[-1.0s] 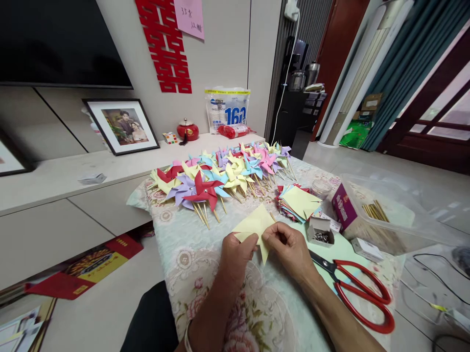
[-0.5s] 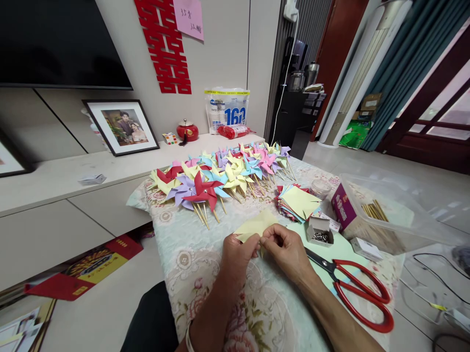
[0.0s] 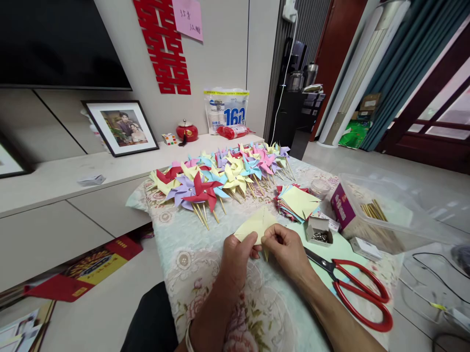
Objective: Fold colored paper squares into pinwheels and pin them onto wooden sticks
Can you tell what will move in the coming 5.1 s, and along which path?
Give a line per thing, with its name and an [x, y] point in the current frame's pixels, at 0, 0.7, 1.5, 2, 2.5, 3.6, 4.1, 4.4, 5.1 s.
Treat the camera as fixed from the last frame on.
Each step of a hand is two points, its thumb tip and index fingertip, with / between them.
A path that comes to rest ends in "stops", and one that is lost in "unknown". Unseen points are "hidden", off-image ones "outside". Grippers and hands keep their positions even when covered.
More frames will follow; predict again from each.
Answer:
yellow paper pinwheel: [258, 229] [258, 228] [263, 242] [265, 241] [263, 238] [247, 234] [249, 233] [252, 234] [253, 236]
left hand: [257, 233]/[261, 235] [260, 237]/[260, 248] [260, 247]/[262, 252] [265, 248]/[268, 239] [261, 241]/[261, 232] [251, 235]/[250, 225] [251, 238]/[252, 230] [253, 241]/[255, 233] [257, 242]/[258, 235]
right hand: [265, 239]/[267, 244] [263, 238]/[267, 244] [266, 242]/[268, 211] [266, 244]/[266, 215] [263, 240]/[265, 217] [262, 243]/[254, 243] [259, 248]/[261, 254] [259, 246]/[264, 254] [261, 247]/[266, 254]

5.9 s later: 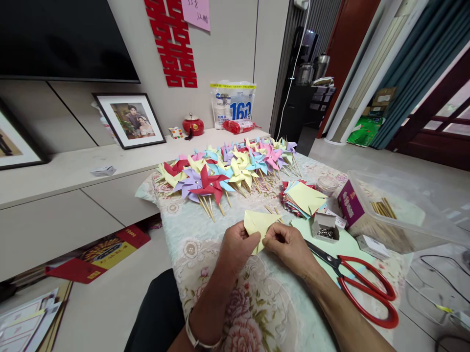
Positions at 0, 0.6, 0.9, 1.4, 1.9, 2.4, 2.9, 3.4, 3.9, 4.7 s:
yellow paper pinwheel: [259, 228] [266, 235] [269, 243] [270, 247] [271, 249] [274, 234] [271, 234] [270, 240] [272, 245] [273, 245]
left hand: [262, 236]/[263, 229] [262, 238]/[266, 230] [262, 246]/[269, 245] [263, 248]/[265, 248] [262, 250]/[269, 246] [271, 225]/[270, 223] [273, 232]/[269, 223] [272, 235]/[270, 227] [275, 240]/[272, 233] [274, 240]/[272, 235]
right hand: [266, 240]/[269, 247] [284, 218]/[284, 204] [272, 235]/[266, 212] [271, 247]/[260, 217] [274, 249]/[261, 219] [277, 230]/[276, 206] [271, 230]/[271, 208] [276, 225]/[275, 226] [273, 228]/[275, 234] [273, 229]/[274, 233]

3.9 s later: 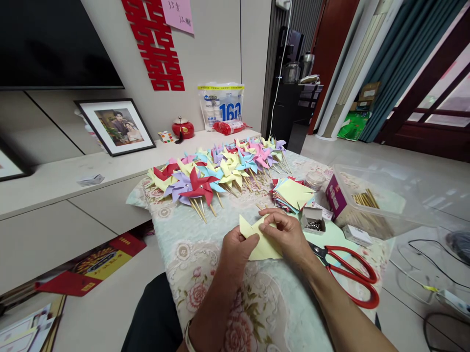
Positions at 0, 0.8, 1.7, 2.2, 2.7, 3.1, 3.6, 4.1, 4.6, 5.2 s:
yellow paper pinwheel: [261, 241] [261, 241] [260, 239] [256, 237] [240, 231] [242, 230] [245, 234] stops
left hand: [263, 235]/[261, 230] [262, 236]/[261, 231] [259, 237]/[259, 228] [257, 235]/[257, 228] [243, 229]/[244, 223] [245, 231]/[245, 225] [250, 235]/[250, 228] [250, 238]/[250, 231] stops
right hand: [261, 225]/[263, 230] [261, 225]/[263, 229] [259, 234]/[265, 202] [260, 226]/[266, 200] [256, 236]/[248, 238] [251, 240]/[253, 246] [255, 239]/[258, 245] [258, 240]/[262, 246] stops

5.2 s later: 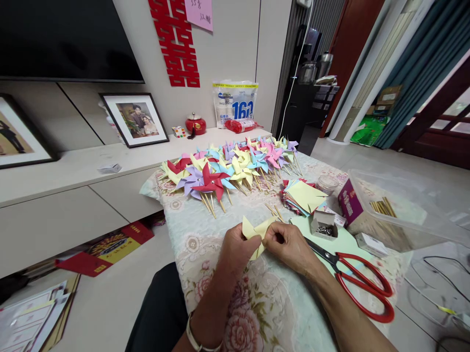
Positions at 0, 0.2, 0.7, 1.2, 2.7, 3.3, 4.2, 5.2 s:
yellow paper pinwheel: [258, 235] [257, 233] [260, 244] [264, 251] [265, 235] [251, 231] [256, 234] [256, 234]
left hand: [260, 239]/[261, 233] [259, 238]/[258, 237] [254, 246]/[256, 246] [261, 251]/[260, 247] [272, 234]/[271, 228] [255, 229]/[255, 223] [257, 232]/[258, 227] [260, 236]/[261, 232]
right hand: [268, 241]/[272, 247] [265, 238]/[271, 246] [270, 233]/[265, 208] [268, 249]/[258, 215] [269, 233]/[266, 207] [269, 236]/[259, 236] [271, 235]/[263, 234] [266, 238]/[268, 245]

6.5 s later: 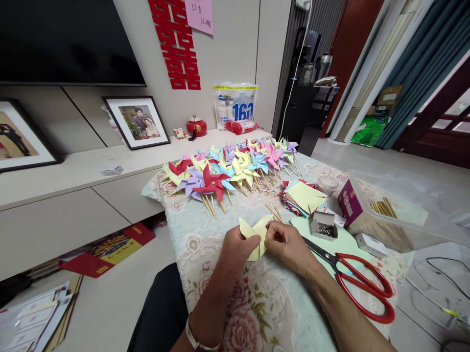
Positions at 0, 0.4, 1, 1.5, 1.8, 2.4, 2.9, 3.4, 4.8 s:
yellow paper pinwheel: [256, 236] [257, 236] [253, 227] [255, 228] [255, 229] [255, 229] [256, 229] [256, 229] [240, 222]
left hand: [261, 239]/[261, 235] [261, 240]/[261, 238] [256, 227]/[255, 224] [258, 230]/[258, 227] [258, 231]/[259, 227] [259, 231]/[259, 226] [258, 232]/[259, 228] [259, 231]/[259, 227] [243, 223]/[240, 220]
right hand: [270, 243]/[272, 245] [270, 244]/[271, 246] [290, 219]/[286, 219] [337, 228]/[331, 234] [335, 227]/[327, 231] [334, 231]/[326, 234] [332, 229]/[327, 234] [335, 230]/[331, 235] [277, 246]/[281, 243]

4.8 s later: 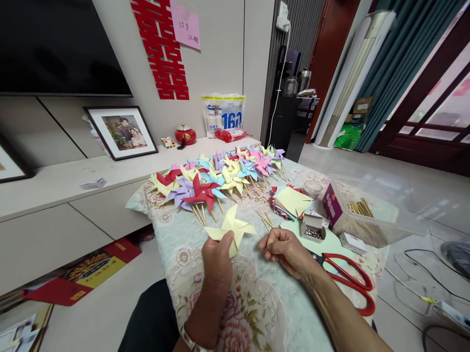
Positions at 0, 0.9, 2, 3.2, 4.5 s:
small metal pin: [264, 248] [260, 246] [258, 245] hidden [254, 256]
right hand: [267, 251]/[271, 248] [261, 247]/[262, 245] [256, 244]/[257, 243] [257, 250]/[260, 256] [251, 257]/[254, 254]

